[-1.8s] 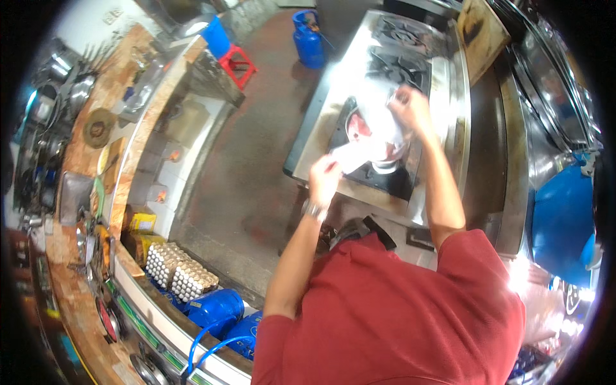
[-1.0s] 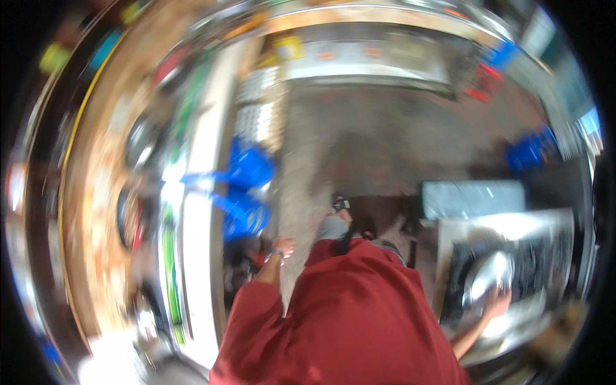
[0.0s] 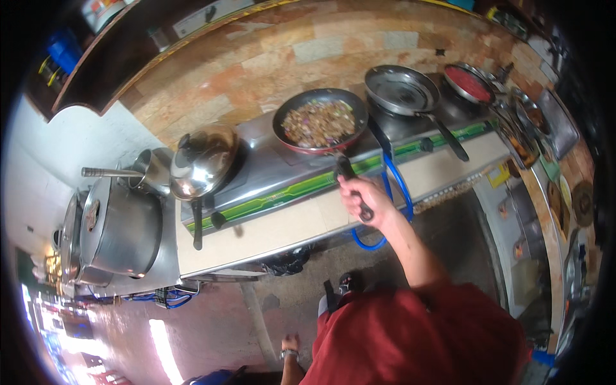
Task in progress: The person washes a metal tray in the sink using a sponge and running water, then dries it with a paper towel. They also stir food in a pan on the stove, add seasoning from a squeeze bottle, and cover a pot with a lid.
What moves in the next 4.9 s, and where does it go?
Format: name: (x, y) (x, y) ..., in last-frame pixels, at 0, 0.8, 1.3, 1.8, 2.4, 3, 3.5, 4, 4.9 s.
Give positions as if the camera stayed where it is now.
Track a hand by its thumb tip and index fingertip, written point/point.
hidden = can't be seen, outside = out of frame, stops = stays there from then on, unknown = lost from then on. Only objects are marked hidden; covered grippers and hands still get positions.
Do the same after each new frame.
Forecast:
red frying pan with chopped food: (321, 121) (321, 113) (319, 122) (317, 122) (315, 119) (316, 121) (319, 109) (317, 111) (282, 114)
left hand: (295, 336)/(295, 335) (291, 316)/(289, 314) (304, 325)/(304, 321) (308, 326)/(310, 325) (309, 328)/(312, 323) (311, 331)/(312, 328) (307, 322)/(309, 318) (308, 318)/(312, 313) (327, 298)/(331, 299)
right hand: (345, 184)/(343, 181) (371, 176)/(364, 170) (355, 185)/(349, 179) (339, 184)/(339, 184) (349, 171)/(341, 167) (343, 177)/(350, 188) (340, 153)/(346, 162) (339, 165)/(337, 164) (448, 291)/(444, 298)

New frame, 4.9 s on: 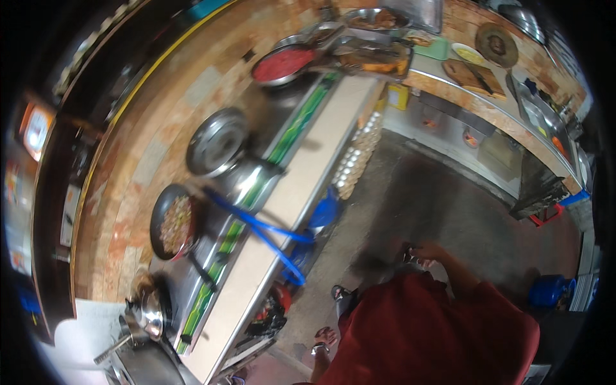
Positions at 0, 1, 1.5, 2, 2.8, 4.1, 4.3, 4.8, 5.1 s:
yellow and green sponge: hidden (546, 130) (539, 133) (519, 115) (530, 126) (532, 115) (529, 103) (538, 117) (548, 130)
rectangular steel tray: hidden (537, 122) (537, 122) (527, 125) (537, 129) (548, 118) (547, 117) (545, 103) (543, 107)
left hand: (320, 326)/(326, 324) (425, 182)/(425, 182) (531, 126)/(526, 124) (512, 130)/(510, 133) (518, 123)/(523, 131) (537, 118)/(534, 108) (536, 120)/(533, 109) (535, 109)/(531, 97) (532, 105)/(526, 97)
right hand: (413, 252)/(416, 259) (512, 183)/(511, 189) (534, 138)/(536, 134) (518, 120)/(517, 116) (529, 134)/(529, 130) (530, 123)/(530, 117) (527, 111)/(528, 104) (535, 123)/(533, 114) (546, 140)/(543, 134)

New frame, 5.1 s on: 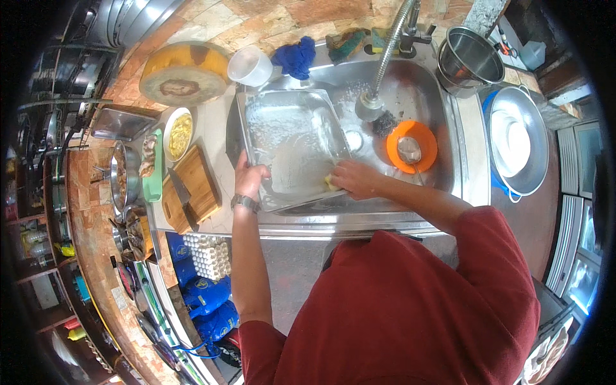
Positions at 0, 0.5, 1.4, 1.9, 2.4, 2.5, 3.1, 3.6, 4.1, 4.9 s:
yellow and green sponge: (331, 181) (308, 126) (319, 145) (344, 155) (246, 126) (251, 112) (328, 129) hidden hidden hidden
rectangular steel tray: (293, 147) (321, 172) (299, 172) (294, 150) (299, 147) (290, 151) (275, 168) (322, 157) (311, 146) (376, 134)
left hand: (264, 172)/(259, 147) (306, 157)/(303, 163) (249, 180)/(263, 176) (248, 169)/(261, 165) (263, 155)/(279, 142) (270, 156)/(277, 149) (233, 200)/(247, 192) (264, 185)/(280, 178) (262, 177)/(275, 169) (360, 137)/(331, 119)
right hand: (341, 193)/(331, 183) (320, 145)/(318, 124) (315, 152)/(316, 138) (337, 172)/(341, 155) (254, 138)/(248, 128) (260, 124)/(261, 119) (325, 118)/(332, 118) (439, 42)/(446, 41) (405, 62)/(411, 61) (418, 121)/(416, 134)

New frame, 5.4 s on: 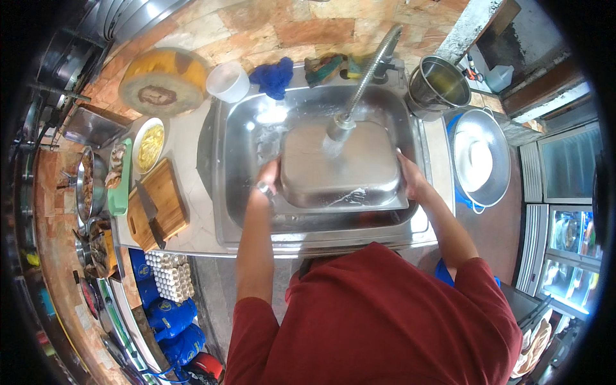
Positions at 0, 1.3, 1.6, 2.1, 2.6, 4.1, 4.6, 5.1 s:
rectangular steel tray: (341, 164) (336, 148) (354, 154) (297, 165) (254, 161) (295, 143) (299, 177) (296, 188)
flexible metal faucet hose with spray head: (369, 75) (369, 75) (369, 75) (369, 75) (369, 75) (387, 77) (349, 60) (371, 75)
left hand: (280, 152)/(285, 157) (352, 143)/(327, 120) (304, 143)/(293, 136) (233, 159)/(233, 153) (184, 163)/(199, 169) (249, 125)/(252, 122) (253, 172)/(235, 182) (298, 233)/(262, 192)
right hand: (394, 151)/(386, 158) (393, 129)/(384, 140) (409, 131)/(396, 140) (355, 139)/(345, 149) (317, 130)/(298, 141) (361, 122)/(366, 119) (320, 93)/(330, 84) (341, 165)/(342, 151)

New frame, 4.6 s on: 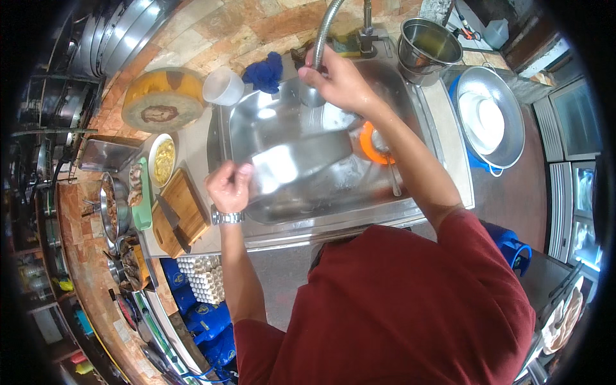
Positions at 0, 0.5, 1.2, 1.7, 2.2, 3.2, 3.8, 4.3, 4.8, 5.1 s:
rectangular steel tray: (298, 162) (299, 173) (335, 109) (355, 160) (283, 140) (293, 110) (283, 165) (324, 171) (356, 128) (313, 142)
flexible metal faucet hose with spray head: (321, 40) (346, 49) stops
left hand: (252, 164)/(239, 177) (292, 214)/(257, 180) (312, 149)/(307, 151) (288, 188)/(284, 180) (240, 185)/(227, 169) (252, 143)/(235, 136) (269, 167)/(227, 164) (265, 175)/(273, 171) (315, 136)/(311, 132) (285, 165)/(284, 158)
right hand: (303, 78)/(312, 67) (346, 145)/(347, 132) (392, 109)/(382, 78) (413, 135)/(413, 134) (344, 126)/(346, 113) (351, 97)/(354, 91) (349, 172)/(353, 168) (357, 131)/(348, 130) (400, 133)/(395, 99) (339, 103)/(345, 81)

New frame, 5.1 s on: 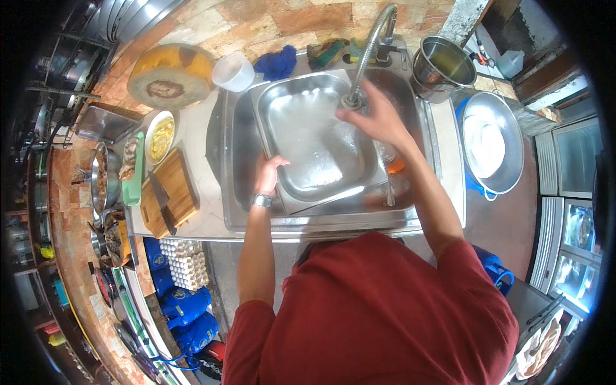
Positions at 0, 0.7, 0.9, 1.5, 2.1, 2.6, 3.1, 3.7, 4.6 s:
rectangular steel tray: (316, 140) (288, 142) (265, 138) (276, 97) (268, 108) (292, 130) (311, 128) (304, 149) (255, 129)
flexible metal faucet hose with spray head: (369, 52) (329, 11) (335, 22) (342, 52) (349, 52) (385, 47) (381, 47) (376, 52) (356, 55)
left hand: (284, 159)/(284, 151) (264, 164)/(247, 137) (247, 169)/(227, 145) (273, 135)/(265, 133) (254, 149)/(244, 144) (242, 170)/(241, 144) (259, 131)/(281, 110) (260, 150)/(276, 136) (212, 148)/(209, 148)
right hand: (349, 106)/(358, 84) (290, 58)/(300, 55) (301, 65)/(310, 61) (303, 97)/(307, 94) (316, 102)/(325, 100) (359, 69)/(363, 67) (358, 90)/(362, 92) (349, 96)/(353, 93) (340, 118)/(333, 105)

